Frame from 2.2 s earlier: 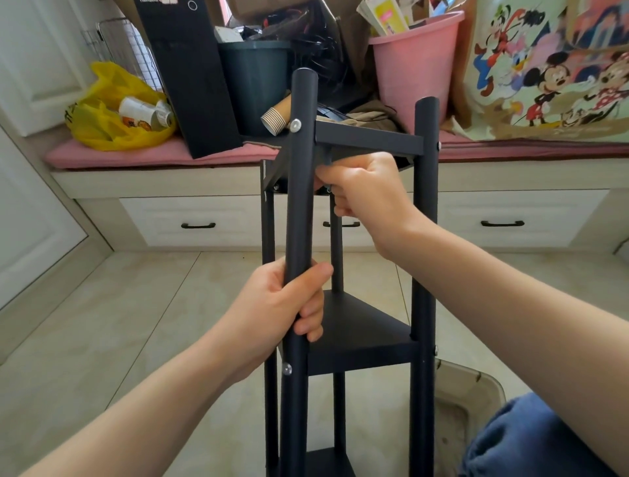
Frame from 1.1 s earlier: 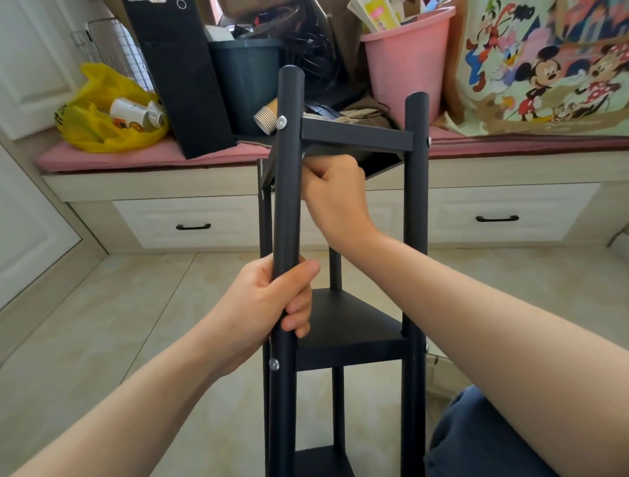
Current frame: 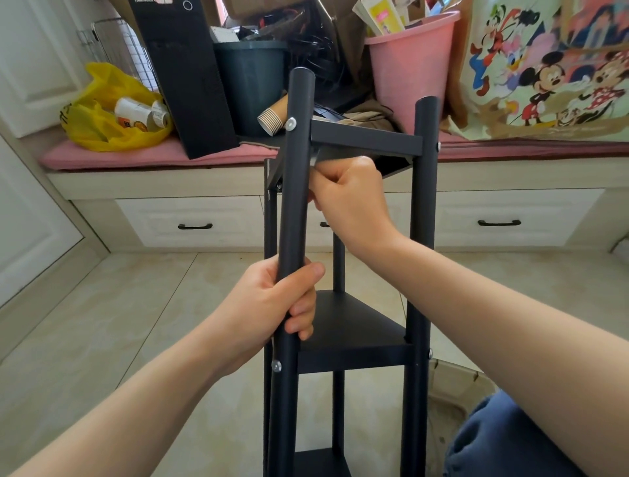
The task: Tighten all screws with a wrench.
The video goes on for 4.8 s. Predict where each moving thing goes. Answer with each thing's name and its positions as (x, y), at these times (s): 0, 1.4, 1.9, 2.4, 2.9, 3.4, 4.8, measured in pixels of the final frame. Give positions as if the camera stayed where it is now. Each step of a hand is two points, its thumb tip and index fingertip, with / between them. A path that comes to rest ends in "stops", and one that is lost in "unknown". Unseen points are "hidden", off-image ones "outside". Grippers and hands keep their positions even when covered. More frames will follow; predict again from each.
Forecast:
black three-tier shelf rack: (342, 329) (345, 329) (347, 329) (343, 328) (334, 324) (320, 336) (311, 288)
small silver wrench: (313, 164) (320, 160) (315, 165) (310, 164) (325, 171) (381, 198) (336, 168)
left hand: (326, 263)/(305, 289) (325, 267)/(303, 294) (328, 267)/(304, 296) (324, 269)/(300, 296) (317, 262)/(298, 284) (305, 266)/(287, 278) (330, 247)/(315, 233)
right hand: (307, 171)/(305, 201) (314, 167)/(308, 191) (304, 169)/(298, 194) (300, 166)/(304, 194) (321, 180)/(314, 199) (379, 204)/(371, 227) (331, 184)/(316, 200)

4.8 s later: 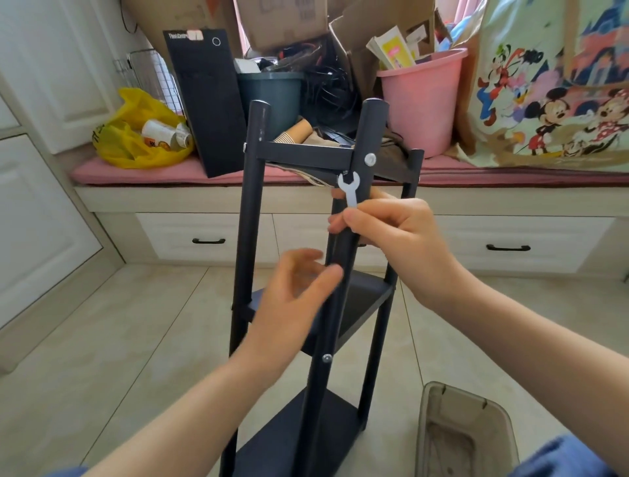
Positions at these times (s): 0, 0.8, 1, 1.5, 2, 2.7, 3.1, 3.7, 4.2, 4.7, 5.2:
black three-tier shelf rack: (324, 307) (327, 313) (328, 319) (338, 326) (337, 330) (336, 332) (327, 329) (320, 326) stops
small silver wrench: (351, 198) (322, 195) (336, 198) (330, 206) (308, 192) (292, 189) (284, 188) (287, 193) (291, 188) (278, 186) (281, 192)
left hand: (343, 269)/(329, 255) (339, 270)/(322, 309) (332, 266)/(314, 309) (325, 261)/(306, 305) (319, 273)/(294, 310) (306, 280)/(272, 309) (301, 288)/(265, 301) (298, 286)/(261, 302) (288, 269)/(279, 261) (288, 272)/(270, 265) (289, 275)/(267, 270)
right hand: (346, 211)/(332, 225) (314, 213)/(294, 228) (327, 208)/(316, 230) (326, 216)/(314, 234) (301, 202)/(306, 229) (286, 199)/(286, 221) (280, 197)/(283, 224) (286, 199)/(280, 222) (290, 195)/(285, 216) (275, 194)/(269, 214) (279, 201)/(286, 227)

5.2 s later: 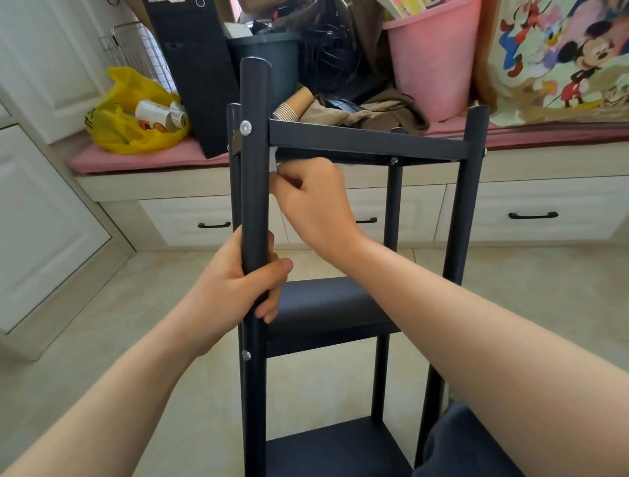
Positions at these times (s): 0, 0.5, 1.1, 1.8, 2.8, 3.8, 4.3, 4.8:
black three-tier shelf rack: (326, 313) (336, 315) (336, 317) (332, 315) (336, 315) (321, 302) (310, 305) (300, 312)
small silver wrench: (273, 165) (284, 158) (283, 153) (329, 199) (442, 215) (393, 201) (367, 200) (326, 201)
left hand: (288, 260)/(263, 255) (293, 263)/(263, 261) (295, 264)/(271, 261) (287, 260)/(264, 258) (274, 266)/(256, 259) (229, 254)/(216, 244) (211, 259)/(193, 246) (376, 294)/(366, 272)
right hand: (272, 176)/(282, 205) (280, 165)/(288, 201) (278, 160)/(283, 182) (322, 206)/(316, 223) (433, 217)/(418, 227) (384, 213)/(372, 227) (359, 215)/(340, 222) (321, 222)/(300, 229)

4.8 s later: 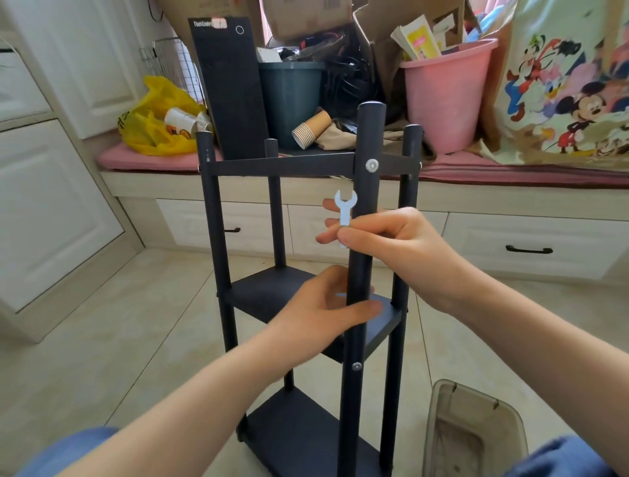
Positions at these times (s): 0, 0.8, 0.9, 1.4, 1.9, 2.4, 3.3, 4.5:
black three-tier shelf rack: (314, 306) (349, 321) (353, 321) (367, 329) (358, 328) (358, 333) (351, 336) (347, 336)
small silver wrench: (345, 215) (354, 205) (351, 204) (338, 205) (372, 181) (344, 190) (333, 179) (327, 175)
left hand: (379, 299)/(371, 281) (391, 296)/(387, 303) (387, 293)/(383, 303) (381, 279)/(399, 285) (340, 241)/(346, 274) (326, 234)/(326, 276) (310, 240)/(316, 281) (307, 235)/(312, 281)
right hand: (338, 232)/(321, 236) (347, 219)/(332, 231) (343, 220)/(329, 230) (333, 222)/(322, 231) (363, 197)/(349, 208) (342, 197)/(331, 219) (329, 184)/(315, 203) (323, 178)/(319, 205)

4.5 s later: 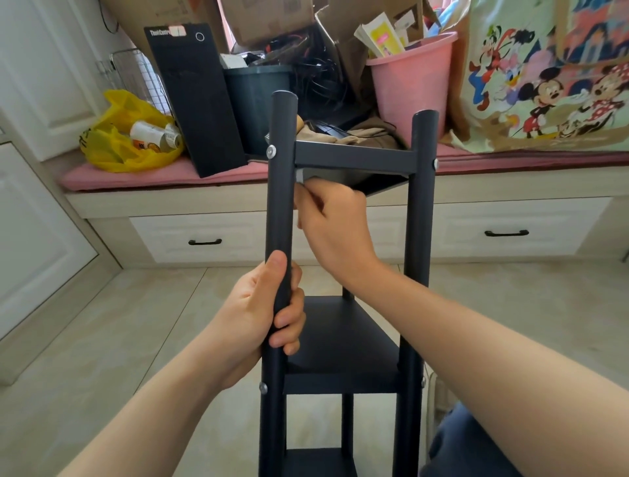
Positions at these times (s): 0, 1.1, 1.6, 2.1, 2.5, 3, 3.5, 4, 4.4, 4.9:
black three-tier shelf rack: (336, 345) (344, 345) (339, 345) (336, 349) (335, 349) (339, 353) (341, 352) (345, 352) stops
small silver wrench: (300, 180) (310, 179) (304, 176) (311, 182) (307, 181) (300, 179) (307, 188) (319, 181) (311, 182) (329, 186)
left hand: (284, 245)/(295, 292) (297, 253)/(306, 296) (291, 243)/(300, 293) (290, 254)/(300, 297) (289, 254)/(297, 294) (289, 256)/(297, 301) (295, 257)/(302, 299) (299, 257)/(306, 300) (300, 258)/(306, 301) (303, 262)/(308, 304)
right hand: (297, 183)/(295, 211) (303, 184)/(297, 207) (297, 178)/(296, 202) (310, 186)/(308, 216) (304, 185)/(301, 218) (293, 181)/(292, 208) (303, 192)/(306, 225) (317, 185)/(312, 212) (305, 185)/(301, 212) (297, 188)/(300, 211)

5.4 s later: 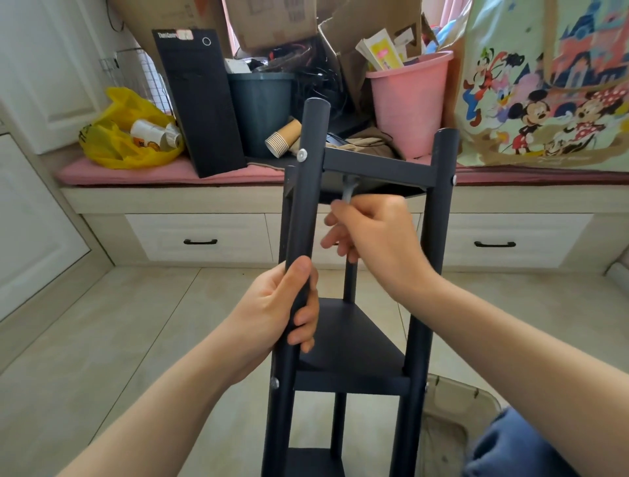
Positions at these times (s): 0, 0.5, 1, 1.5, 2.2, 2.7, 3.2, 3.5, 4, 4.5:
black three-tier shelf rack: (341, 345) (346, 343) (346, 336) (345, 335) (310, 301) (319, 314) (326, 336) (322, 336) (319, 337) (327, 335)
small silver wrench: (347, 196) (339, 203) (328, 200) (327, 202) (298, 186) (345, 333) (317, 356) (307, 346) (302, 341) (300, 338)
left hand: (312, 257)/(316, 293) (360, 287)/(347, 283) (354, 352)/(309, 339) (361, 398)/(353, 408) (299, 334)/(300, 343) (303, 333)/(303, 357) (295, 358)/(303, 380) (289, 359)/(303, 373) (285, 363)/(298, 379) (286, 365)/(298, 388)
right hand: (336, 202)/(326, 224) (335, 212)/(321, 237) (325, 212)/(310, 230) (321, 215)/(306, 230) (295, 197)/(281, 210) (338, 341)/(323, 352) (316, 360)/(305, 384) (306, 350)/(301, 379) (303, 345)/(297, 368) (294, 344)/(292, 363)

